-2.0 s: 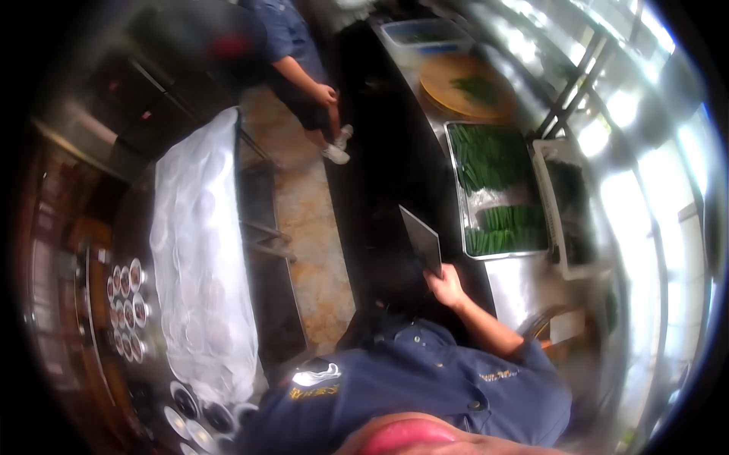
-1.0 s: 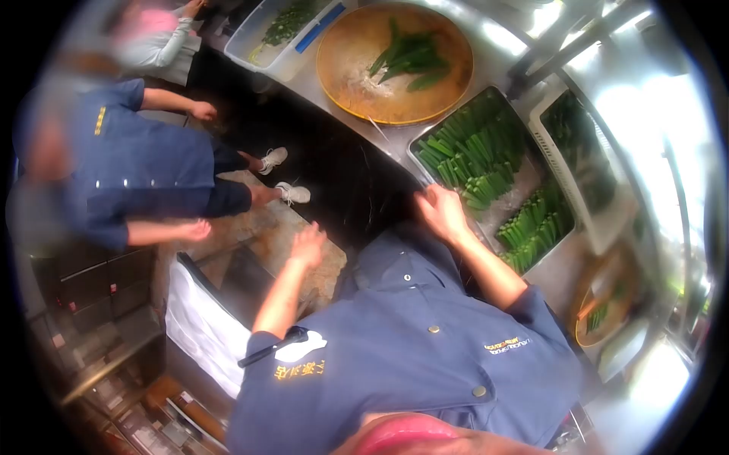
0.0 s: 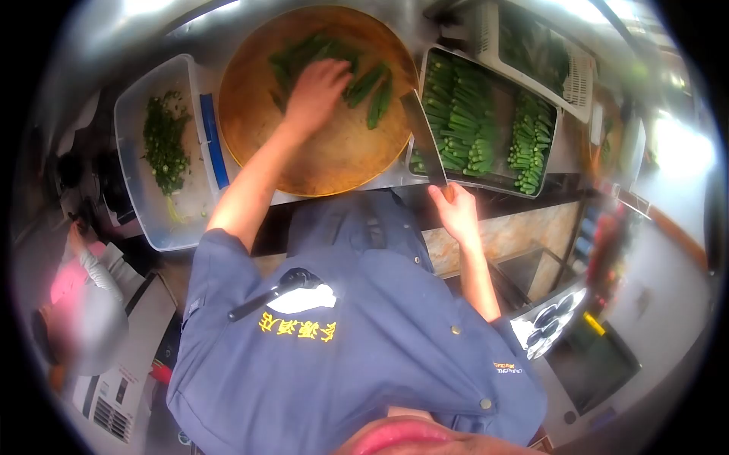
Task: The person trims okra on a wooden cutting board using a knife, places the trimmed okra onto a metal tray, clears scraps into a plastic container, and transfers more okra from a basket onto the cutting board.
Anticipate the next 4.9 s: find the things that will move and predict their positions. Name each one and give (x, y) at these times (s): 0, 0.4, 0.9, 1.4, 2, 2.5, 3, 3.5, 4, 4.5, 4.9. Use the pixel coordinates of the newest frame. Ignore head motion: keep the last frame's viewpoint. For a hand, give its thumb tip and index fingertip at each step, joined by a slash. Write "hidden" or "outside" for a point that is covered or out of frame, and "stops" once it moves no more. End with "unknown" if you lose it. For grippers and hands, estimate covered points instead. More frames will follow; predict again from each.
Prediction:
steel cleaver: (425, 142) (432, 137) (430, 126) (432, 116) (411, 112) (412, 119) (402, 118) (388, 131) (398, 127) (399, 126) (387, 134)
bunch of okra pods: (371, 91) (391, 122) (379, 98) (373, 108) (374, 113) (376, 129) (366, 118) (358, 126) (350, 127) (351, 122) (362, 126)
left hand: (320, 88)/(342, 64) (381, 134)/(393, 118) (378, 114)/(377, 91) (365, 103)/(352, 90) (367, 135)/(366, 126) (372, 147)/(370, 132) (367, 135)/(355, 102) (342, 128)/(345, 123) (346, 89)/(344, 74) (371, 156)/(372, 144) (362, 147)/(361, 129)
right hand: (432, 187)/(443, 198) (437, 182)/(447, 192) (439, 169)/(446, 174) (435, 162)/(442, 166) (421, 157)/(428, 159) (428, 160)/(436, 155) (412, 161)/(423, 154) (402, 176)/(412, 169) (407, 172)/(418, 168) (407, 172)/(418, 168) (399, 179)/(411, 174)

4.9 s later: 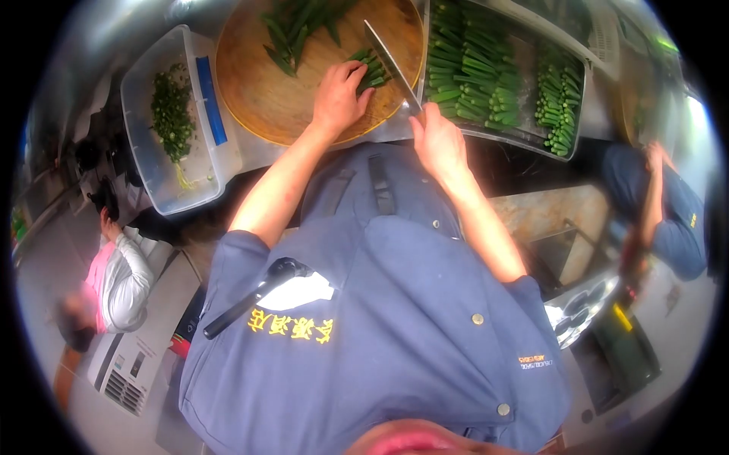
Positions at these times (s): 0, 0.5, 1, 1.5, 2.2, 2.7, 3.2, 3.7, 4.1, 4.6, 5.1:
steel cleaver: (395, 71) (403, 71) (412, 74) (421, 78) (412, 77) (412, 75) (385, 76) (389, 66) (378, 75) (343, 97) (328, 97)
bunch of okra pods: (371, 69) (363, 74) (369, 73) (370, 67) (374, 73) (376, 74) (376, 72) (369, 75) (354, 77) (353, 76) (360, 66)
left hand: (370, 88)/(366, 68) (343, 67)/(345, 58) (360, 68)/(358, 61) (376, 86)/(369, 84) (366, 60)/(367, 51) (364, 68)/(363, 57) (368, 73)/(365, 62) (375, 87)/(359, 56) (334, 95)/(319, 75) (335, 97)/(328, 83) (297, 83)/(275, 65)
right hand: (412, 120)/(426, 114) (421, 119)/(433, 115) (428, 123)/(441, 116) (435, 123)/(448, 118) (433, 126)/(443, 120) (432, 126)/(443, 122) (413, 129)/(423, 126) (411, 118)/(421, 111) (398, 132)/(413, 123) (366, 147)/(379, 142) (358, 150)/(371, 138)

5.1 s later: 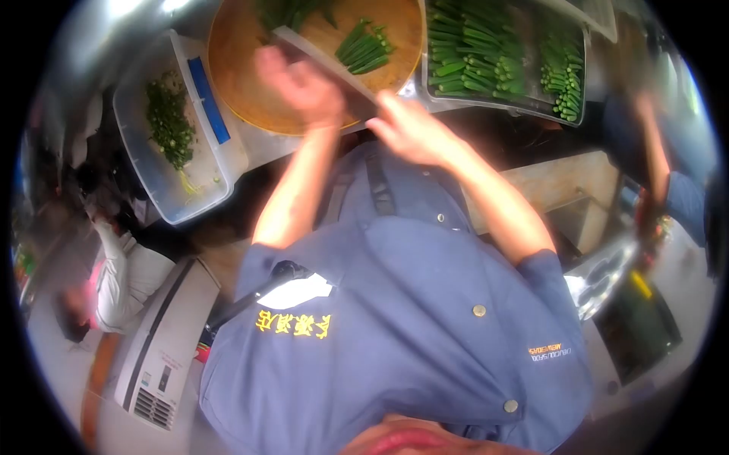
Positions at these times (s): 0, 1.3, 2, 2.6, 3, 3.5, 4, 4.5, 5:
steel cleaver: (333, 75) (350, 54) (485, 65) (451, 62) (412, 59) (391, 63) (398, 67) (400, 65) (389, 54)
bunch of okra pods: (364, 49) (364, 49) (387, 44) (399, 3) stops
bunch of okra pods: hidden hidden hidden (303, 15) (336, 64) (343, 61) (357, 57) (348, 66) (352, 59)
left hand: (298, 64)/(273, 49) (310, 15)/(288, 0) (394, 59)/(378, 30) (299, 6)/outside (340, 81)/(310, 51) (353, 92)/(355, 79) (344, 71)/(349, 59) (348, 92)/(339, 76) (363, 70)/(345, 43)
right hand: (370, 126)/(382, 112) (387, 106)/(387, 87) (487, 119)/(491, 118) (463, 120)/(471, 115) (434, 111)/(447, 102) (418, 112)/(430, 101) (425, 116)/(437, 106) (427, 116)/(439, 107) (415, 105)/(426, 97)

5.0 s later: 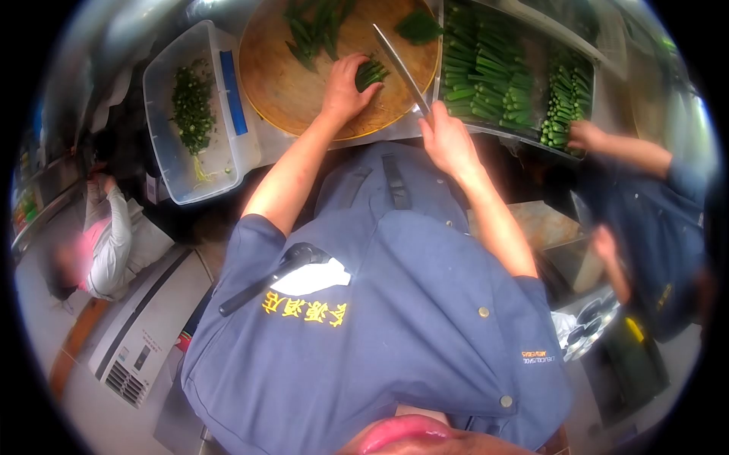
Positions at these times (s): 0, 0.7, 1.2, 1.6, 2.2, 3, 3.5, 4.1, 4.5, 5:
steel cleaver: (403, 73) (417, 79) (418, 81) (418, 80) (402, 82) (408, 83) (379, 80) (385, 68) (351, 98) (346, 107)
bunch of okra pods: (370, 74) (376, 72) (379, 75) (374, 72) (370, 70) (370, 71) (374, 67) (366, 73) (344, 80) (336, 81)
left hand: (379, 86)/(366, 58) (371, 88)/(365, 85) (363, 70)/(367, 64) (362, 94)/(357, 89) (372, 85)/(362, 68) (366, 89)/(361, 80) (371, 83)/(365, 71) (364, 93)/(354, 76) (337, 105)/(327, 90) (335, 102)/(329, 93)
right hand: (422, 122)/(433, 116) (435, 129)/(447, 123) (435, 130)/(448, 124) (434, 130)/(447, 124) (424, 131)/(436, 125) (425, 134)/(437, 128) (408, 133)/(418, 125) (413, 122)/(422, 116) (383, 146)/(394, 140) (369, 150)/(384, 147)

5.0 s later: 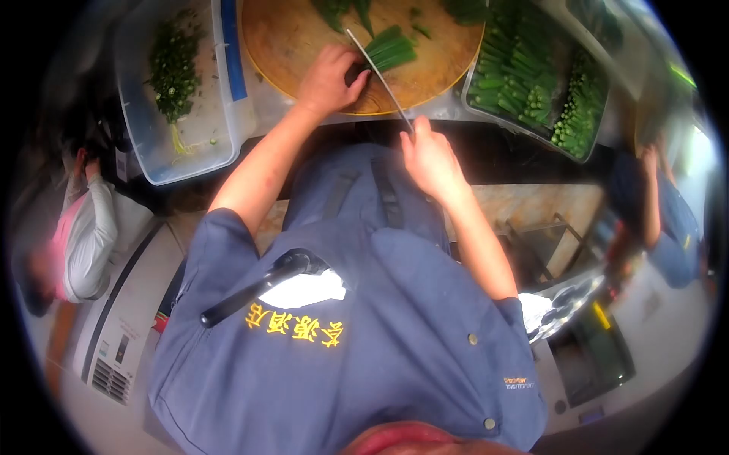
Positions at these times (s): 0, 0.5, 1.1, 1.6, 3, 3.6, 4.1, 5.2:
steel cleaver: (382, 80) (331, 78) (440, 110) (476, 63) (399, 91) (413, 77) (448, 101) (444, 68)
bunch of okra pods: (388, 50) (415, 61) (422, 59) outside outside stops
bunch of okra pods: hidden hidden hidden hidden outside outside outside (385, 47)
okra stem scraps: (419, 24) (419, 24) (419, 24) (419, 24) (386, 48) hidden hidden hidden
left hand: (364, 71)/(359, 59) (234, 47)/(220, 43) (408, 71)/(402, 38) outside (406, 51)/(388, 15) outside outside (377, 40)/(373, 25)
right hand: (404, 134)/(419, 131) (373, 136)/(380, 119) (450, 154)/(449, 154) (482, 108)/(478, 109) (406, 139)/(404, 139) (443, 150)/(441, 146) (457, 159)/(466, 160) (452, 126)/(463, 126)

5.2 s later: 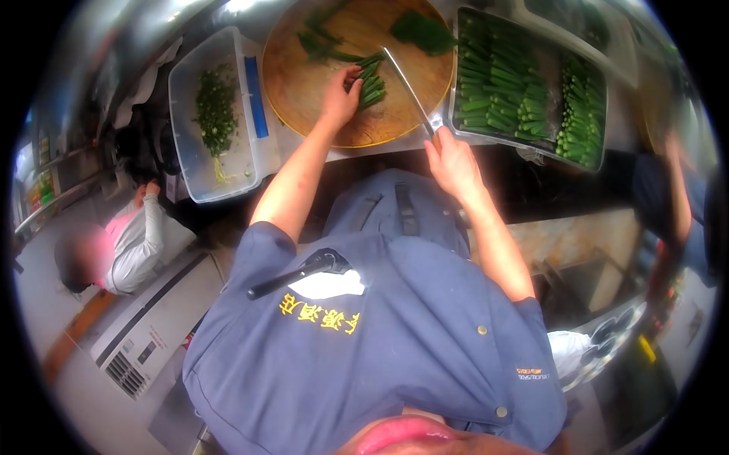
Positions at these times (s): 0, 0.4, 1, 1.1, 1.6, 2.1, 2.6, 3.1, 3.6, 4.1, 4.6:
steel cleaver: (411, 93) (389, 99) (406, 99) (406, 100) (404, 98) (397, 106) (396, 105) (391, 99) (374, 102) (411, 102) (410, 104)
left hand: (364, 82)/(360, 70) (368, 103)/(360, 81) (374, 100)/(365, 93) (373, 100)/(364, 92) (367, 103)/(358, 95) (359, 87)/(353, 73) (362, 97)/(356, 85) (368, 100)/(361, 88) (367, 103)/(360, 86) (378, 104)/(379, 85) (370, 100)/(364, 84)
right hand: (428, 143)/(439, 142) (415, 148)/(426, 145) (424, 148)/(436, 146) (424, 148)/(436, 146) (424, 149)/(436, 146) (415, 155)/(428, 153) (414, 157)/(426, 155) (410, 154)/(422, 150) (402, 152)/(413, 150) (425, 153)/(435, 153) (425, 155)/(436, 156)

